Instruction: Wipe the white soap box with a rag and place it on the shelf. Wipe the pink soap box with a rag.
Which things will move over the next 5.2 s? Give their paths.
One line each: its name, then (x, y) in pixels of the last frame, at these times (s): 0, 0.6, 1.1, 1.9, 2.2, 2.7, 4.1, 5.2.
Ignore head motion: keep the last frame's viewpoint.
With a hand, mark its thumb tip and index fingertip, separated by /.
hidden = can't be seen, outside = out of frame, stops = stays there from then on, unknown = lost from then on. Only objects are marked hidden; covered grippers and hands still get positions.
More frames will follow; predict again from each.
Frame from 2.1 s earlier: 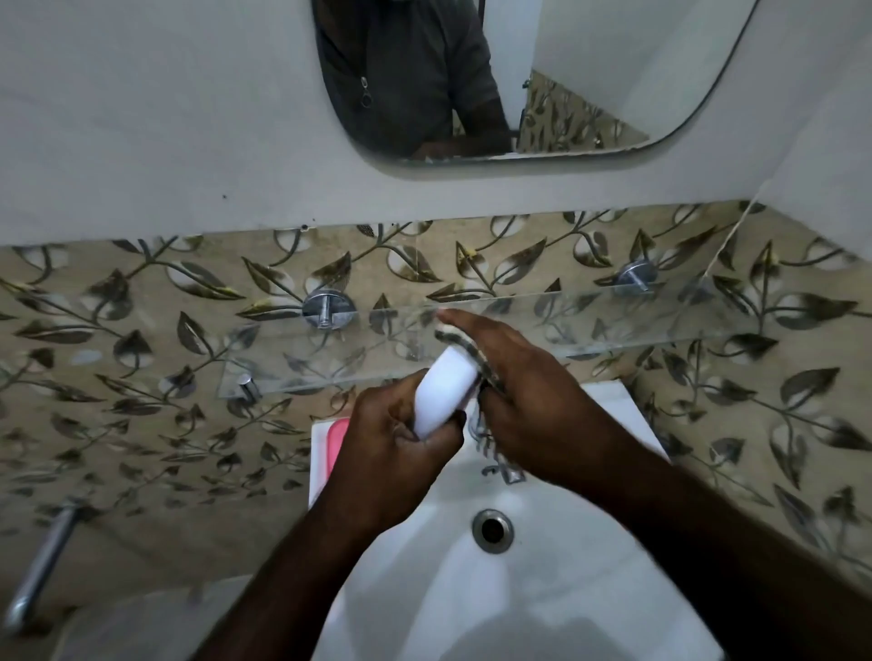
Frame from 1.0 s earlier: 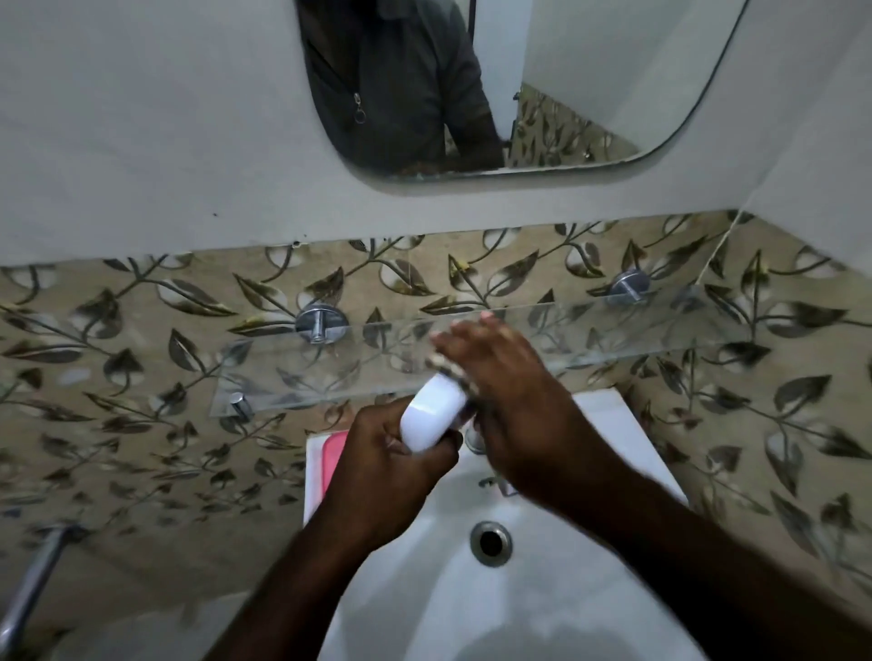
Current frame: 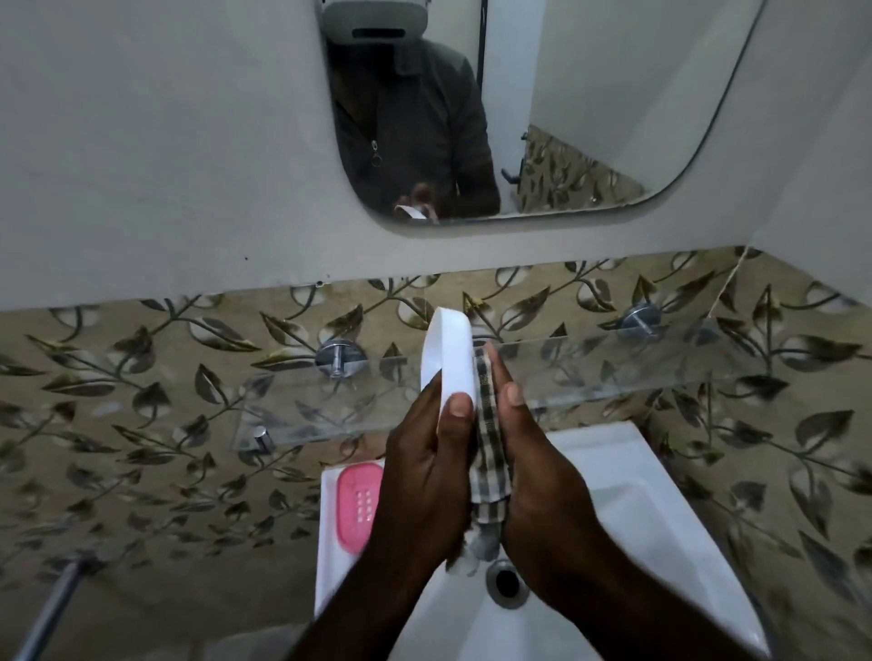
white soap box: (447, 371) (476, 391) (489, 398) (496, 374) (531, 357) (520, 363) stops
pink soap box: (360, 506) (360, 506) (360, 506) (360, 506) (360, 506) (360, 506) (385, 499) (386, 522)
checkered rag: (488, 450) (513, 454) (560, 354) (606, 398) (592, 427) (552, 511) (450, 534) (480, 532)
left hand: (460, 388)/(493, 389) (502, 432)/(505, 392) (507, 452)/(471, 340) (524, 407)/(494, 367) (547, 393)/(511, 341) (531, 484)/(501, 441) (364, 506)/(356, 509) (354, 489)/(414, 484)
right hand: (497, 375)/(460, 350) (515, 356)/(467, 371) (532, 355)/(526, 324) (620, 344)/(587, 342) (594, 392)/(577, 378) (550, 492)/(534, 448) (436, 527)/(436, 515) (462, 523)/(457, 504)

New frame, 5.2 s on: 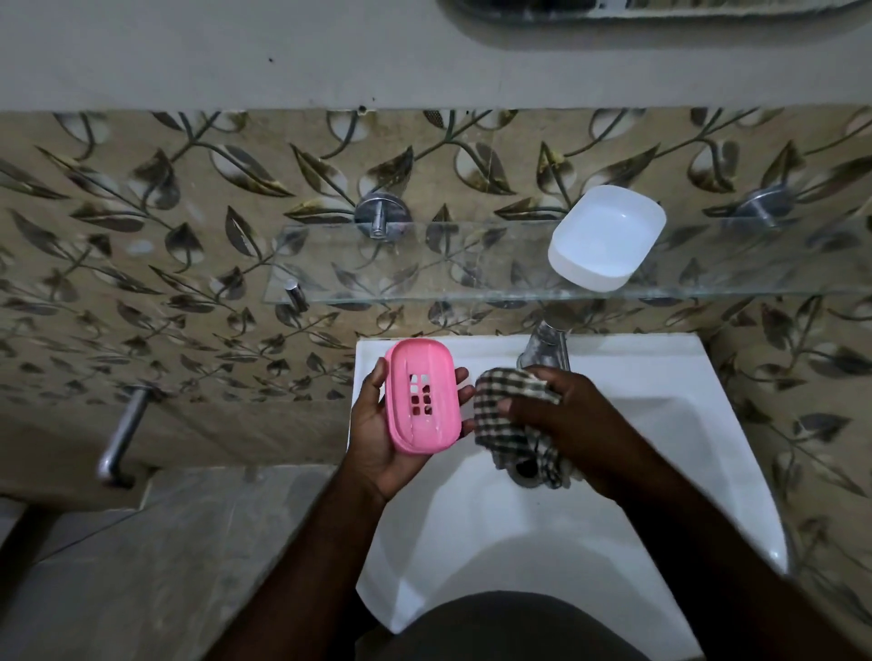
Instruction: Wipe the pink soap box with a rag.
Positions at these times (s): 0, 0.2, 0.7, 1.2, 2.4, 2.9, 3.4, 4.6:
pink soap box: (422, 395) (428, 396) (444, 385) (444, 394) (465, 326) (458, 375) (455, 300) (438, 280)
checkered rag: (518, 420) (538, 395) (434, 418) (495, 393) (478, 394) (493, 334) (477, 371) (461, 340)
left hand: (390, 360)/(451, 365) (390, 364)/(458, 367) (429, 359)/(471, 370) (422, 351)/(496, 358) (454, 322)/(511, 341) (459, 319)/(518, 313) (440, 296)/(502, 303) (407, 253)/(473, 259)
right hand: (501, 408)/(497, 389) (517, 397)/(512, 358) (432, 432)/(403, 407) (491, 374)/(486, 347) (442, 374)/(453, 362) (470, 305)/(473, 271) (450, 354)/(449, 334) (429, 332)/(429, 312)

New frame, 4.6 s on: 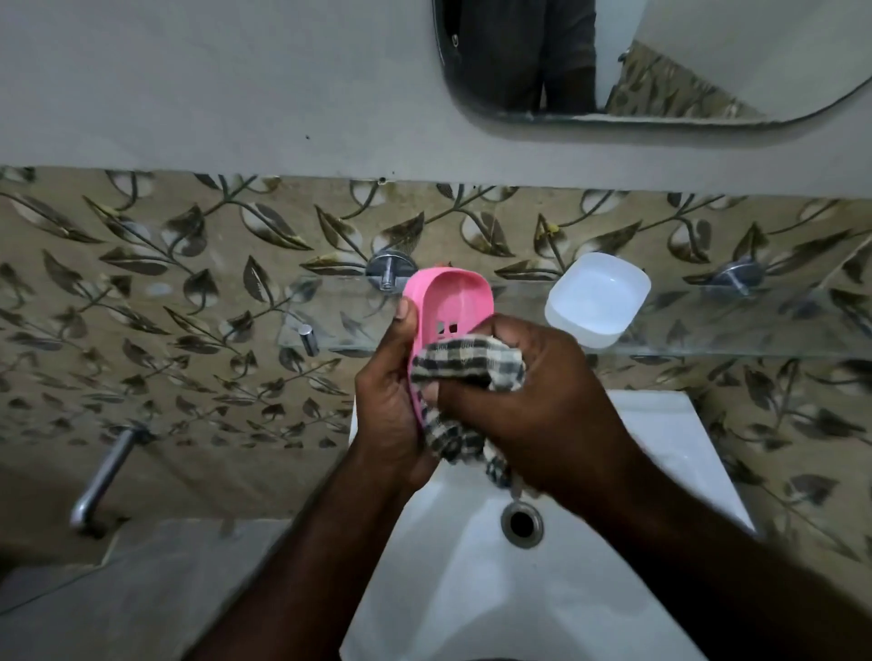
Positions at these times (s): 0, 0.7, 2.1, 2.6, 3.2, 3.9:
pink soap box: (450, 331) (452, 316) (416, 300) (424, 314) (454, 322) (441, 318)
checkered rag: (467, 387) (479, 387) (562, 343) (477, 406) (492, 427) (470, 406)
left hand: (420, 306)/(477, 314) (420, 279)/(480, 297) (368, 259)/(436, 247) (371, 280)/(449, 277) (412, 276)/(462, 290) (406, 280)/(460, 298)
right hand: (438, 378)/(439, 360) (441, 379)/(451, 360) (537, 342)/(537, 289) (481, 402)/(444, 380) (477, 423)/(455, 406) (458, 405)/(455, 401)

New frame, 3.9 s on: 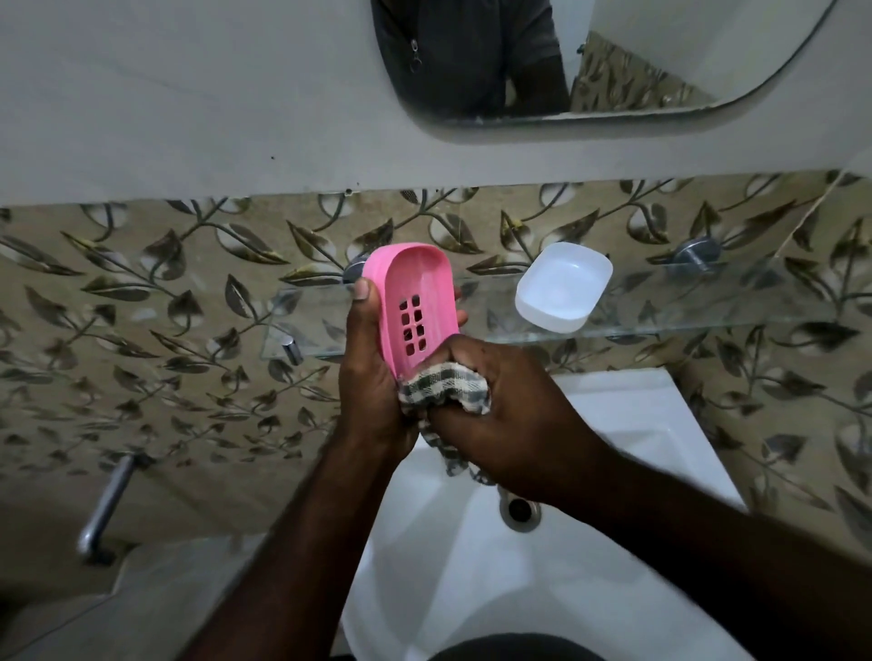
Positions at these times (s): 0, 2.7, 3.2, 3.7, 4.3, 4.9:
pink soap box: (413, 318) (400, 326) (397, 327) (395, 342) (404, 339) (387, 340)
checkered rag: (444, 397) (419, 396) (423, 399) (458, 385) (445, 401) (435, 387)
left hand: (374, 285)/(430, 297) (338, 313)/(399, 289) (324, 320)/(382, 282) (348, 328)/(399, 284) (345, 329)/(404, 292) (324, 324)/(379, 294)
right hand: (433, 397)/(430, 394) (412, 411)/(383, 384) (431, 412)/(387, 375) (452, 387)/(430, 371) (451, 411)/(414, 385) (431, 395)/(404, 379)

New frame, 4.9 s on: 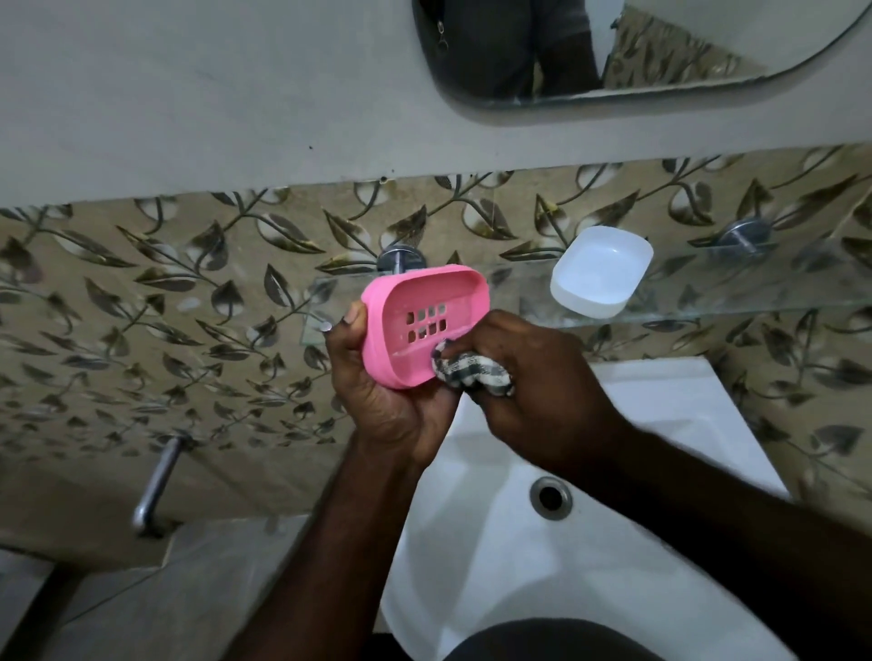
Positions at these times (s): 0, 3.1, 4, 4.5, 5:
pink soap box: (426, 323) (424, 320) (437, 309) stops
checkered rag: (473, 371) (467, 404) (494, 379) (496, 378) (541, 349)
left hand: (367, 307)/(418, 278) (371, 277)/(443, 280) (389, 263)/(461, 271) (386, 279)/(458, 276) (386, 280)/(459, 269)
right hand: (468, 378)/(442, 363) (460, 399)/(435, 380) (487, 381)/(466, 357) (482, 381)/(460, 359) (518, 349)/(513, 322)

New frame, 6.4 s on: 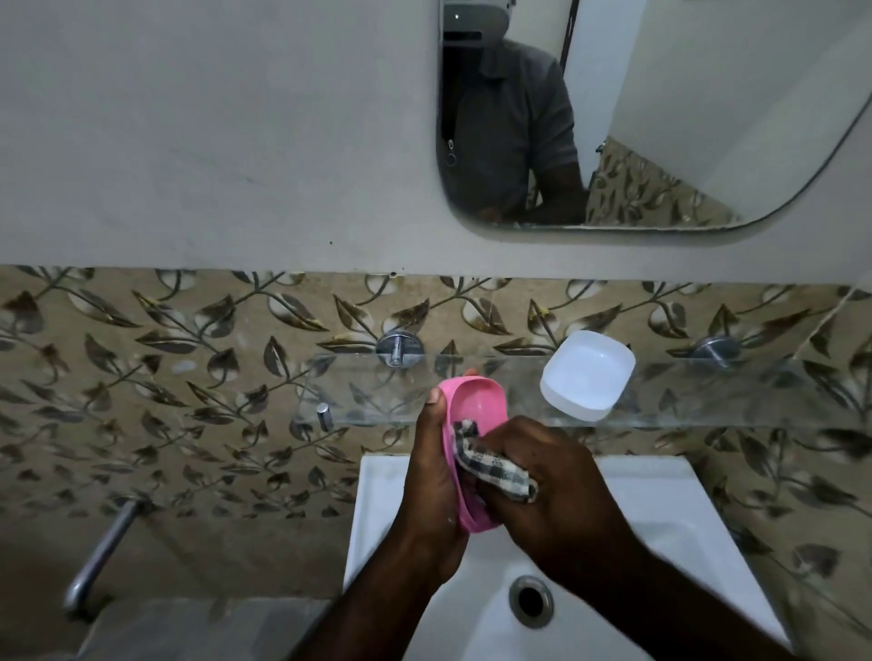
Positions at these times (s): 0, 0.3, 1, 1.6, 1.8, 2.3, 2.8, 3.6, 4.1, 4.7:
pink soap box: (471, 448) (484, 454) (486, 442) (482, 455) (471, 473) (493, 469) (489, 480) (494, 452) (493, 456) (500, 484)
checkered rag: (492, 467) (498, 437) (553, 450) (490, 432) (489, 481) (511, 473) (512, 507) (527, 544) (523, 472) (521, 470)
left hand: (438, 390)/(512, 408) (448, 393)/(521, 412) (432, 393)/(512, 401) (443, 400)/(505, 398) (430, 417)/(507, 429) (448, 409)/(511, 422) (454, 418)/(510, 438) (472, 395)/(498, 404) (458, 399)/(522, 414) (457, 419)/(526, 432)
right hand: (475, 468)/(460, 453) (480, 444)/(470, 437) (529, 426)/(516, 415) (505, 463)/(488, 423) (498, 506)/(470, 471) (509, 484)/(492, 464) (514, 515)/(490, 491) (496, 493)/(521, 558) (510, 450)/(498, 422) (517, 480)/(504, 457)

